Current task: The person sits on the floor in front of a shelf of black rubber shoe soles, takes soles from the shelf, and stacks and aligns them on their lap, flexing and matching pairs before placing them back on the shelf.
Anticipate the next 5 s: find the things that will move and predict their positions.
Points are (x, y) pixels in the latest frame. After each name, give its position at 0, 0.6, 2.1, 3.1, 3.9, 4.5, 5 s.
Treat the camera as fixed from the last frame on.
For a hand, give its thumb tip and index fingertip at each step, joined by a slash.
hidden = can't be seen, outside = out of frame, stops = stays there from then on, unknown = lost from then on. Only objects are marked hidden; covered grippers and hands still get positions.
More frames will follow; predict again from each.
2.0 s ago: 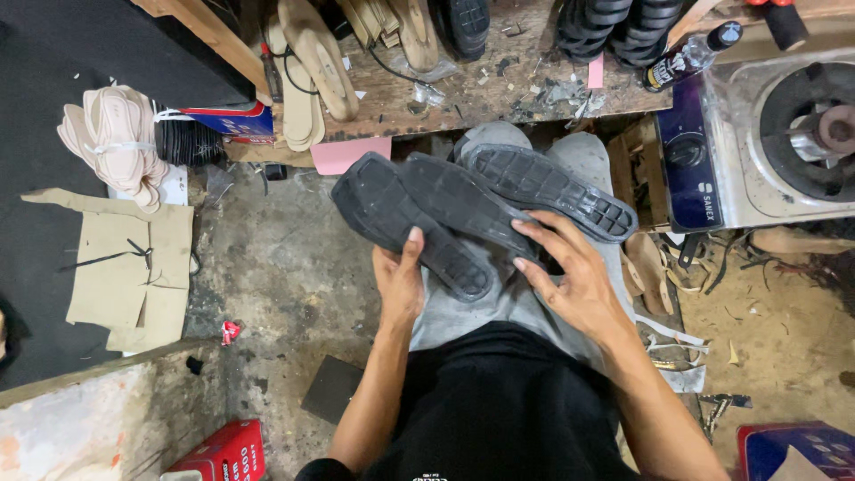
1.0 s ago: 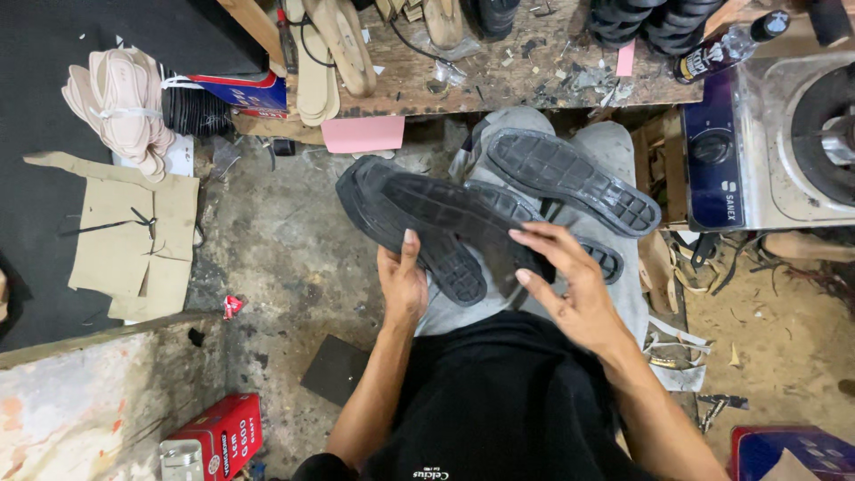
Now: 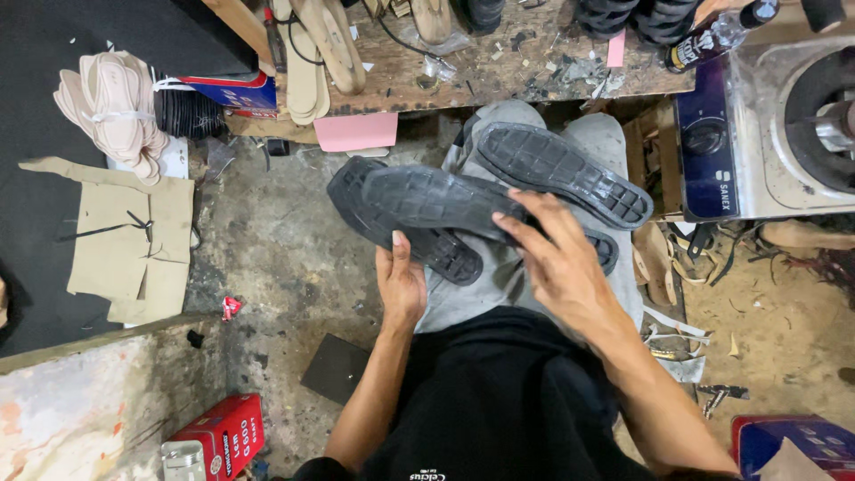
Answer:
stack of black rubber soles: (398, 230) (401, 215) (374, 219) (439, 201) (448, 189) (456, 194) (531, 235)
left hand: (395, 235)/(397, 211) (398, 233)/(406, 208) (351, 237)/(366, 202) (445, 223)/(439, 183) (437, 215)/(438, 183) (473, 233)/(447, 189) (459, 216)/(432, 180)
right hand: (522, 256)/(499, 219) (447, 300)/(446, 238) (570, 277)/(562, 231) (539, 255)/(523, 218) (512, 258)/(512, 211) (508, 285)/(518, 217) (593, 286)/(635, 231)

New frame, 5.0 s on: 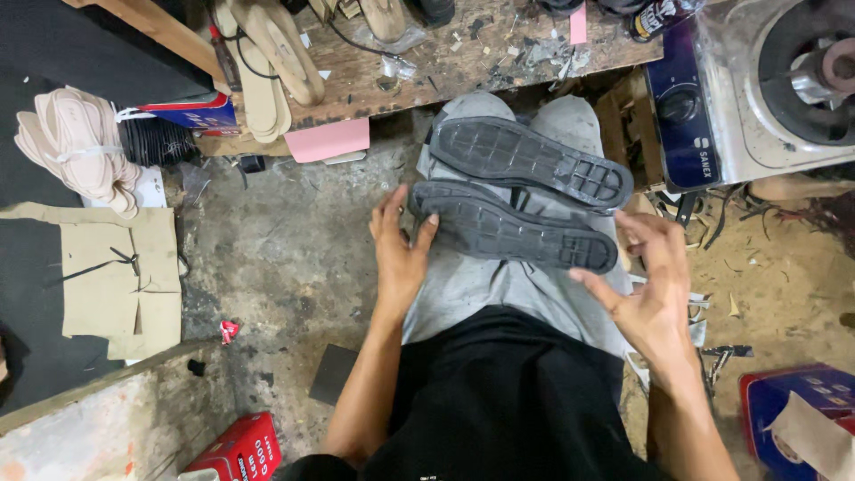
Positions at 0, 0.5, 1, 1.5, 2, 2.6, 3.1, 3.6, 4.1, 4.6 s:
stack of black rubber soles: (512, 230) (513, 259) (515, 273) (524, 268) (527, 259) (519, 254) (513, 254) (512, 254) (519, 255) (494, 248)
left hand: (438, 217)/(406, 184) (451, 268)/(430, 216) (472, 291)/(455, 221) (471, 278)/(461, 238) (468, 273)/(464, 234) (556, 295)/(580, 230) (560, 295)/(586, 233) (559, 293)/(581, 234) (524, 286)/(553, 230) (425, 244)/(423, 207)
right hand: (578, 276)/(614, 216) (566, 310)/(600, 240) (544, 307)/(593, 230) (557, 297)/(605, 224) (543, 290)/(606, 217) (629, 305)/(654, 234) (635, 294)/(649, 257) (585, 299)/(607, 285) (561, 299)/(600, 235) (554, 303)/(575, 244)

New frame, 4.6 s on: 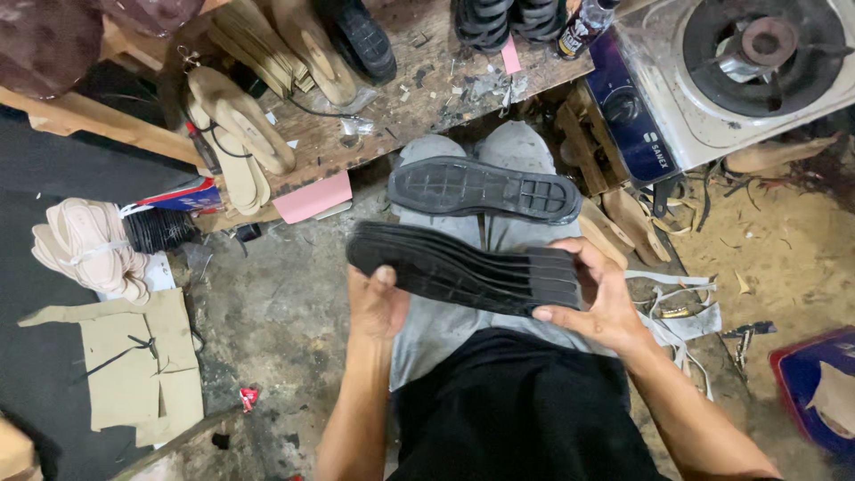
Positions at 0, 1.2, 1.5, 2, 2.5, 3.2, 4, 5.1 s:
stack of black rubber soles: (465, 271) (402, 12) (398, 30) (396, 20) stops
stack of black rubber soles: (484, 190) (484, 190) (484, 190) (484, 190) (480, 204) (499, 217) stops
left hand: (403, 279)/(396, 244) outside outside (418, 143)/(401, 114) (419, 220)/(390, 165) (455, 240)/(444, 198) (503, 230)/(506, 193) (526, 237)/(527, 187)
right hand: (536, 314)/(546, 253) (537, 273)/(562, 235) (536, 275)/(563, 238) (592, 232)/(602, 204) (554, 238)/(565, 160) (529, 236)/(566, 151) (547, 247)/(579, 231) (543, 246)/(597, 169)

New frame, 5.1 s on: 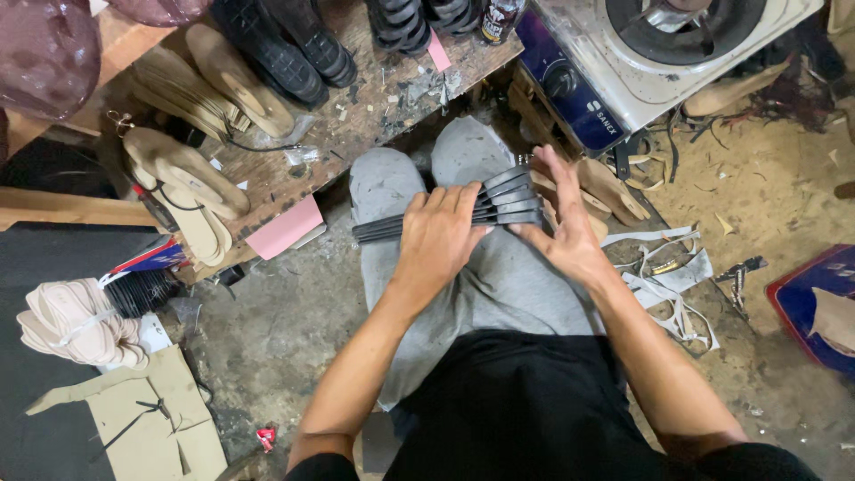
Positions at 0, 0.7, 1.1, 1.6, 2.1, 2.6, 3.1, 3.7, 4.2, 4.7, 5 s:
stack of black rubber soles: (452, 214) (449, 213) (446, 213) (447, 212) (445, 213) (445, 213) (459, 209) (466, 268) (317, 45) (324, 14) (320, 17)
left hand: (488, 231)/(478, 183) (492, 233)/(490, 173) (500, 233)/(491, 176) (497, 233)/(491, 176) (496, 235)/(491, 177) (499, 230)/(497, 176) (422, 236)/(428, 195) (465, 279)/(462, 235) (317, 40)/(321, 26) outside (330, 25)/(289, 21)
right hand: (509, 236)/(544, 150) (502, 237)/(521, 161) (495, 252)/(523, 144) (524, 242)/(553, 198) (530, 236)/(544, 208) (502, 239)/(527, 167) (505, 224)/(515, 159) (522, 175)/(520, 128) (497, 194)/(511, 155) (492, 203)/(505, 163) (492, 201)/(505, 161)

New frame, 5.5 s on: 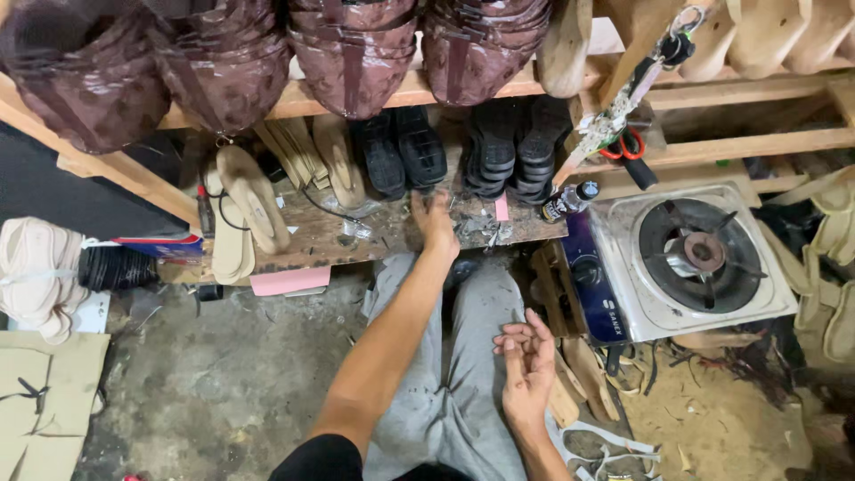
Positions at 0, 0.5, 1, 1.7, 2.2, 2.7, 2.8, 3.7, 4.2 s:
thick stack of black rubber soles: (490, 150) (490, 150) (496, 150) (513, 153) (504, 157) (454, 228) (445, 280) (410, 367) (402, 357)
black rubber sole: hidden hidden hidden hidden hidden hidden hidden (423, 319) (474, 308)
left hand: (445, 192)/(415, 187) (466, 188)/(455, 173) (502, 138)/(472, 148) (524, 144)/(508, 157) (510, 155)/(520, 154) (448, 219)/(501, 211) (431, 269)/(487, 254) (398, 357)/(397, 324) (399, 358)/(393, 328)
right hand: (510, 341)/(529, 313) (518, 338)/(536, 314) (534, 343)/(546, 321) (524, 338)/(536, 318) (526, 339)/(533, 320) (521, 331)/(523, 315) (520, 331)/(521, 315) (467, 369)/(469, 330) (458, 385)/(451, 362)

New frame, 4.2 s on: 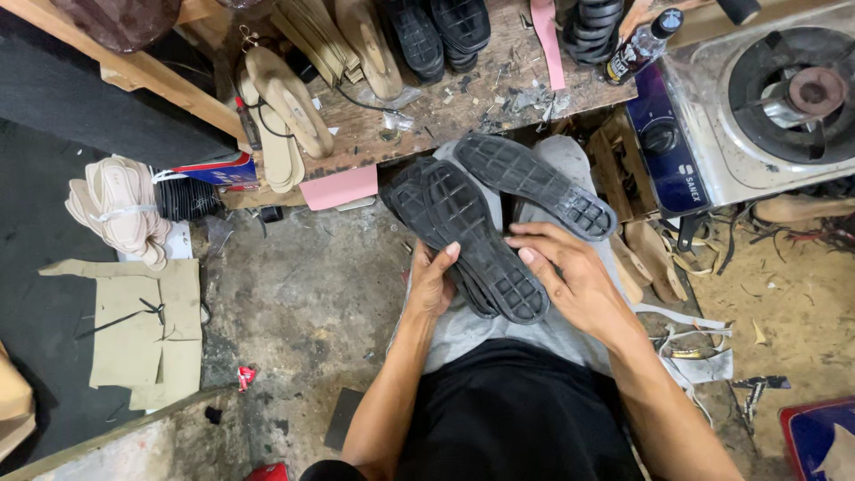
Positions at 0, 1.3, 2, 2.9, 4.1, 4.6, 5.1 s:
thick stack of black rubber soles: (461, 240) (415, 249) (419, 247) (402, 249) (404, 240) (366, 248) (405, 223)
left hand: (457, 248)/(448, 221) (435, 263)/(409, 231) (435, 262)/(410, 230) (412, 273)/(390, 232) (407, 251)/(396, 225) (397, 262)/(364, 237) (455, 263)/(429, 224)
right hand: (520, 261)/(511, 241) (486, 307)/(475, 259) (482, 294)/(480, 247) (487, 308)/(484, 263) (500, 284)/(488, 242) (489, 299)/(480, 258) (470, 304)/(462, 238)

